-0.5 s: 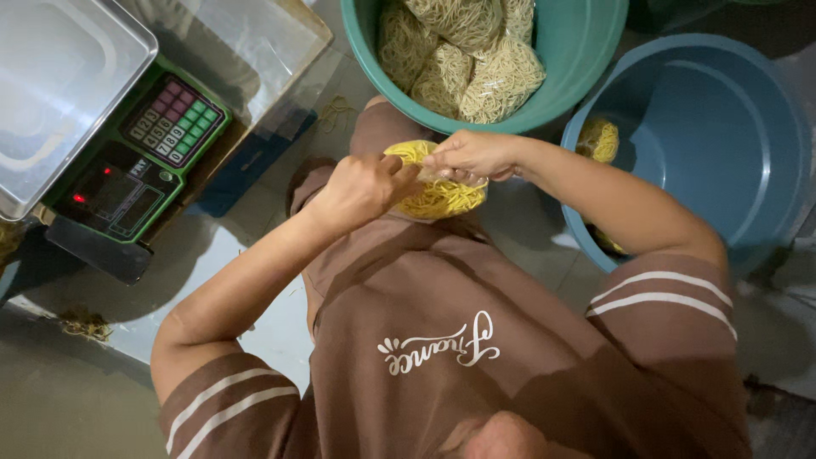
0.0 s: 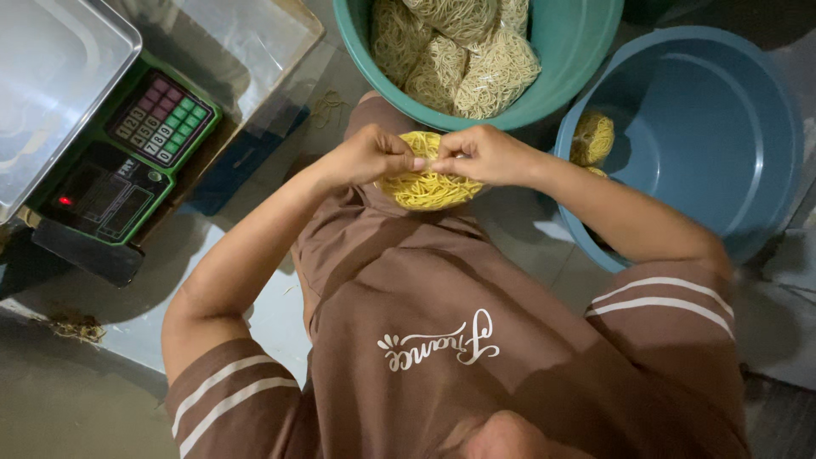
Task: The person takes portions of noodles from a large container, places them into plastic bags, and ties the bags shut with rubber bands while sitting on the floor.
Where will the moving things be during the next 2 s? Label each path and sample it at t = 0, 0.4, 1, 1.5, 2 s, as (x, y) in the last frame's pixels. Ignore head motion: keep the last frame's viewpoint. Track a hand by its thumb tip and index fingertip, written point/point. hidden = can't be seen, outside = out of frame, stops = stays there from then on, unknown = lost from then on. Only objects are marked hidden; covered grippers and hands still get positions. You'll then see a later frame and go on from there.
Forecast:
clear plastic bag of yellow noodles: (430, 173) (437, 175) (424, 157) (415, 156) (413, 155)
left hand: (418, 167)/(414, 174) (420, 179)/(419, 165) (418, 147)/(415, 151) (422, 149)/(416, 133) (402, 135)/(393, 105)
right hand: (435, 171)/(440, 170) (437, 163)/(442, 168) (486, 122)/(482, 88) (425, 126)/(423, 130) (425, 120)/(422, 123)

